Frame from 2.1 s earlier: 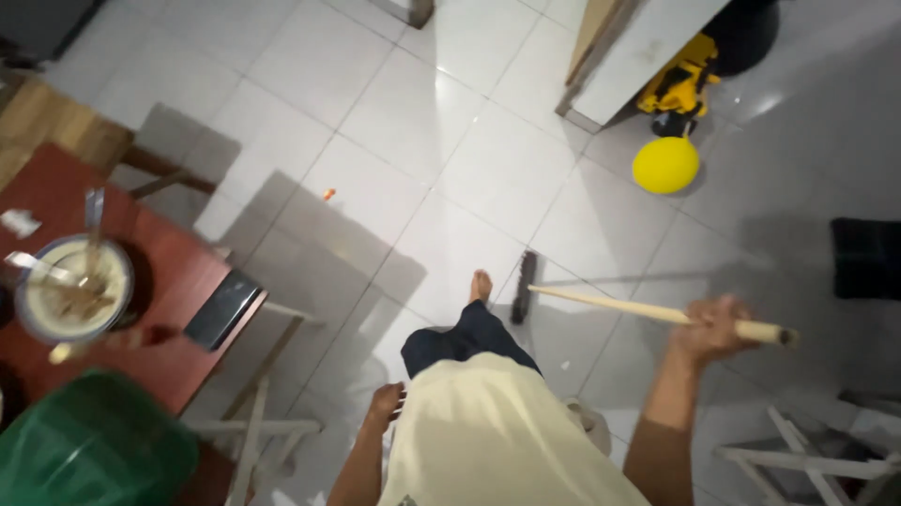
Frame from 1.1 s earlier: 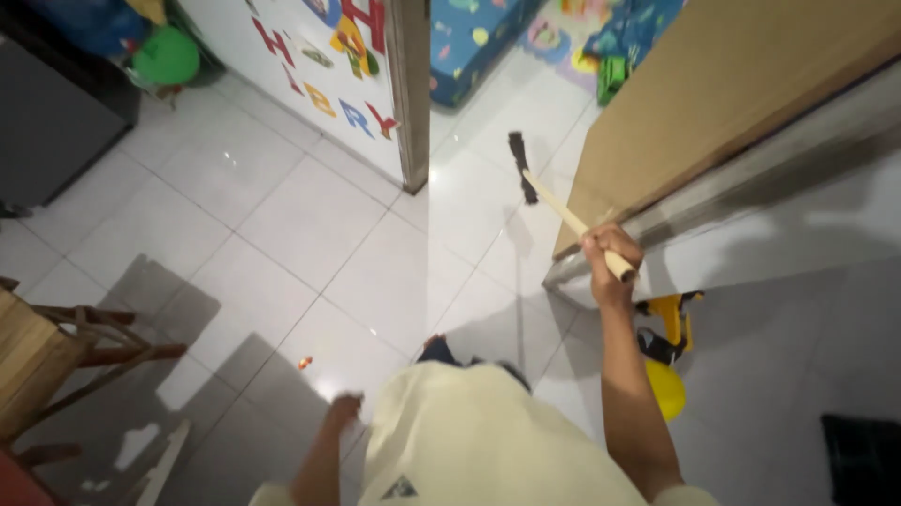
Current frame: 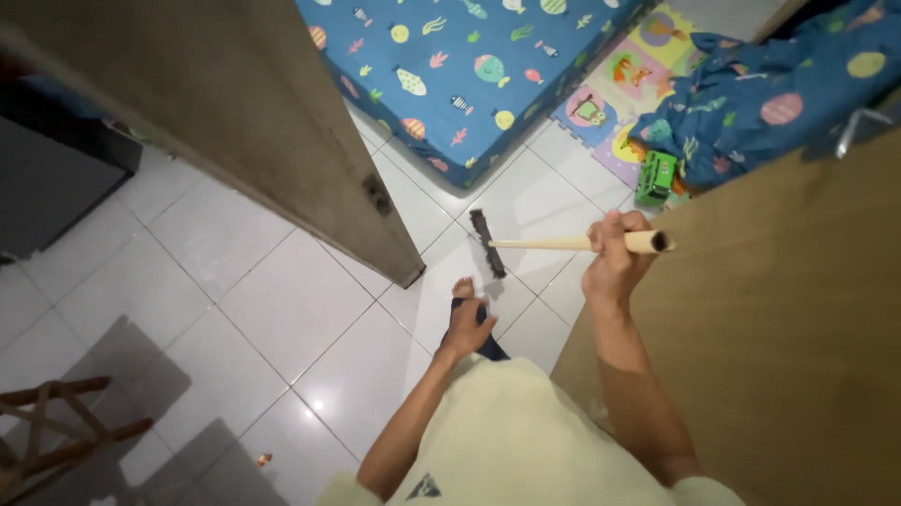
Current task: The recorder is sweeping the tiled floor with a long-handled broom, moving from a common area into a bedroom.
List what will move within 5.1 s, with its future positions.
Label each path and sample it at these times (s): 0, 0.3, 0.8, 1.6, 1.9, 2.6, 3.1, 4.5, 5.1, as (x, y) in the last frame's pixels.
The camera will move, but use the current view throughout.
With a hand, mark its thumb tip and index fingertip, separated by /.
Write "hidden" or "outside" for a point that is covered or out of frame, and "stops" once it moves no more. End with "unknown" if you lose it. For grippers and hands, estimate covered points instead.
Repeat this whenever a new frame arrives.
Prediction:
long-handled broom with dark bristles: (563, 243) (534, 166) (486, 90) outside outside outside outside outside outside
left hand: (493, 312)/(485, 298) (501, 232)/(485, 208) (473, 131)/(467, 135) outside outside outside outside outside outside
right hand: (616, 213)/(621, 241) (578, 152)/(578, 178) outside/(529, 19) outside outside outside outside outside outside

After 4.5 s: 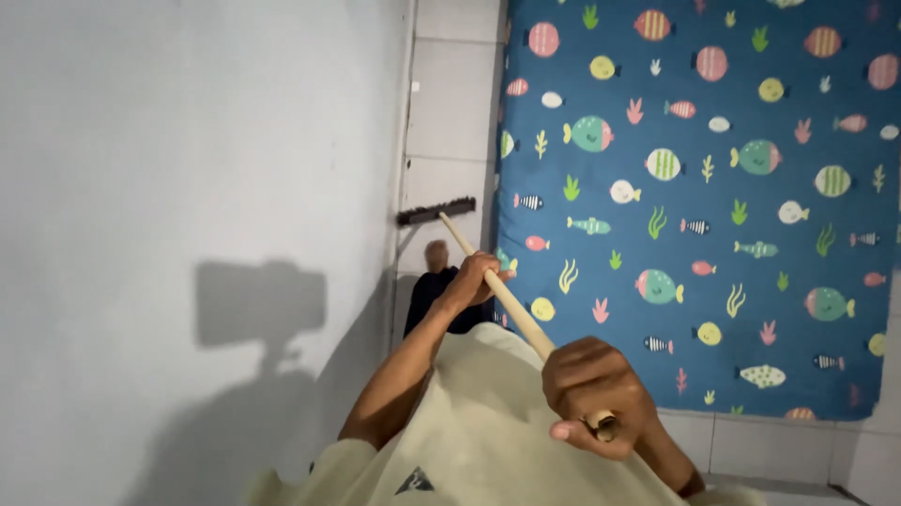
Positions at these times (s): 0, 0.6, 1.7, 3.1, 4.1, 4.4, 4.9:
long-handled broom with dark bristles: (512, 305) (488, 116) outside outside outside outside outside
left hand: (513, 274)/(487, 279) (496, 119)/(473, 121) outside outside outside outside outside
right hand: (557, 427)/(590, 423) (505, 87)/(518, 141) outside outside outside outside outside

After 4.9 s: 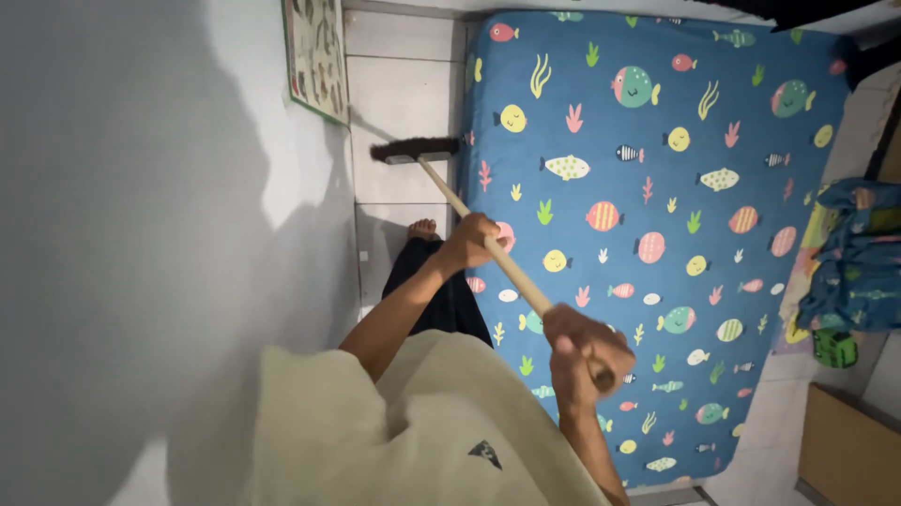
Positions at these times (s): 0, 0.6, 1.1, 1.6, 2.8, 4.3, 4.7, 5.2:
long-handled broom with dark bristles: (504, 260) (464, 240) (508, 389) (455, 316) (484, 420) (429, 495) outside outside
left hand: (509, 243)/(488, 247) (479, 209)/(458, 210) (514, 328)/(488, 336) (470, 270)/(450, 281) (485, 379)/(475, 375) (440, 432)/(427, 438) outside (480, 471)/(469, 477)
right hand: (562, 335)/(564, 351) (488, 318)/(500, 338) outside (486, 417)/(510, 420) outside outside outside outside

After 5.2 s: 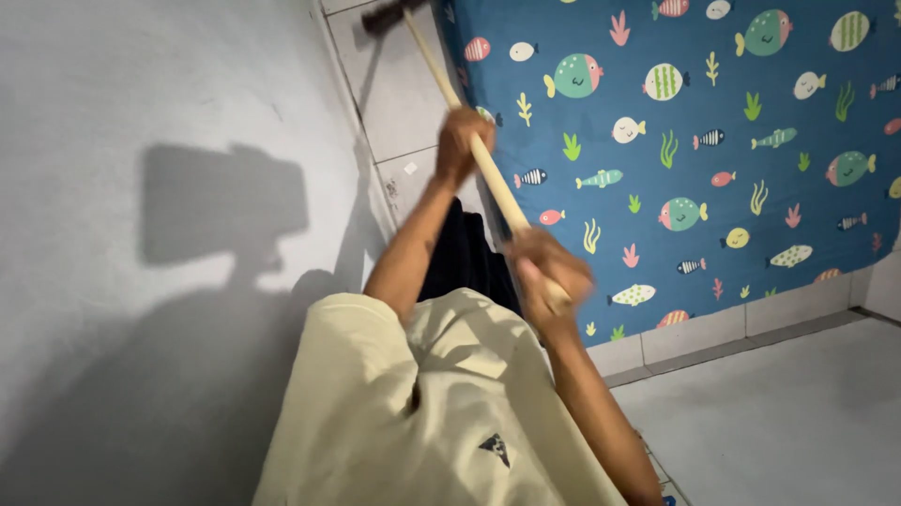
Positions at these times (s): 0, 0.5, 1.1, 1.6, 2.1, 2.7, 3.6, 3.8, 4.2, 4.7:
long-handled broom with dark bristles: (480, 152) (503, 237) (464, 160) (512, 250) (486, 145) (464, 194) (562, 437) (555, 393) (559, 364) (598, 451)
left hand: (493, 124)/(482, 139) (517, 229)/(491, 230) (472, 145)/(461, 154) (509, 255)/(505, 246) (505, 136)/(493, 144) (476, 168)/(467, 185) (560, 385)/(547, 399) (553, 345)/(543, 357) (553, 354)/(547, 349) (585, 436)/(582, 430)
right hand: (524, 252)/(519, 259) (542, 273)/(541, 303) (497, 253)/(505, 269) (572, 309)/(568, 334) (568, 216)/(555, 225) (496, 248)/(510, 263) outside (606, 495)/(615, 504) (626, 454)/(607, 448) outside

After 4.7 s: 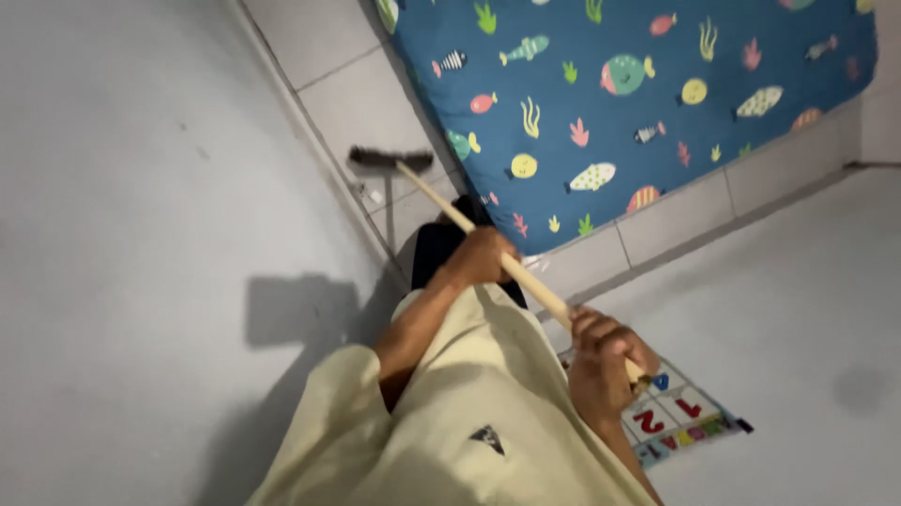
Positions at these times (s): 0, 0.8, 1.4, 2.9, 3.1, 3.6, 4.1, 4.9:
long-handled broom with dark bristles: (508, 261) (517, 274) (497, 289) (454, 248) (475, 298) (452, 295) (526, 317) (595, 342)
left hand: (514, 275)/(511, 271) (518, 282)/(511, 275) (511, 257)/(502, 263) (479, 228)/(478, 229) (501, 279)/(499, 276) (483, 257)/(471, 267) (533, 272)/(528, 287) (576, 276)/(573, 297)
right hand: (620, 346)/(598, 359) (593, 327)/(579, 353) (577, 425)/(579, 400) (501, 297)/(518, 311) (523, 352)/(545, 362) (495, 398)/(523, 397) (575, 403)/(596, 409) (734, 444)/(727, 428)

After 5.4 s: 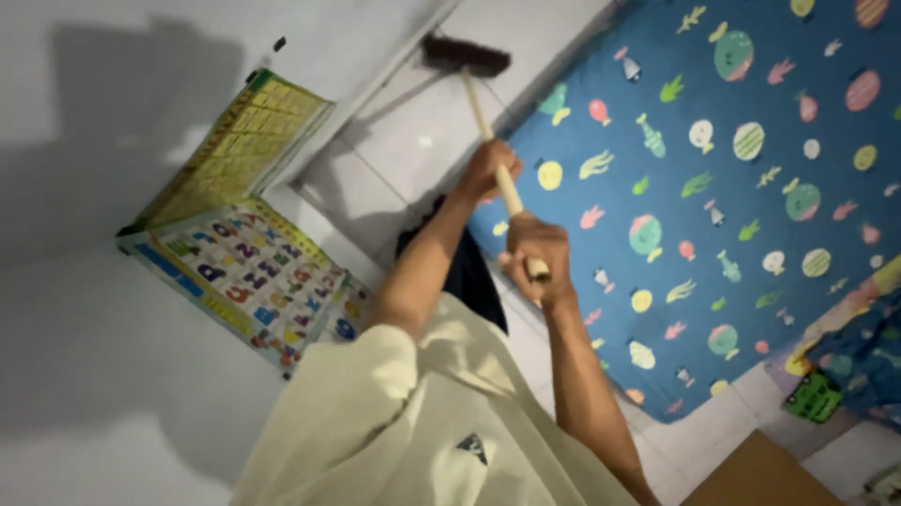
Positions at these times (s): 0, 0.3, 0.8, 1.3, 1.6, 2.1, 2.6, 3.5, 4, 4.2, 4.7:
long-handled broom with dark bristles: (501, 171) (487, 228) (614, 136) (549, 88) (497, 163) (524, 150) (482, 262) (545, 328) (562, 287) (525, 223) (457, 273)
left hand: (525, 180)/(502, 182) (510, 216)/(481, 229) (638, 137)/(619, 142) (576, 83)/(555, 97) (524, 149)/(500, 169) (555, 139)/(540, 142) (502, 257)/(494, 255) (556, 307)/(549, 309) (590, 240)/(564, 250) (556, 185)/(536, 192) (482, 230)/(475, 249)
right hand: (507, 254)/(526, 269) (520, 328)/(546, 341) (732, 221)/(685, 237) (577, 106)/(571, 129) (529, 195)/(541, 221) (552, 207)/(567, 234) (548, 324)/(554, 345) (655, 395)/(653, 411) (631, 425)/(625, 412) (525, 314)/(544, 322) (504, 364)/(530, 360)

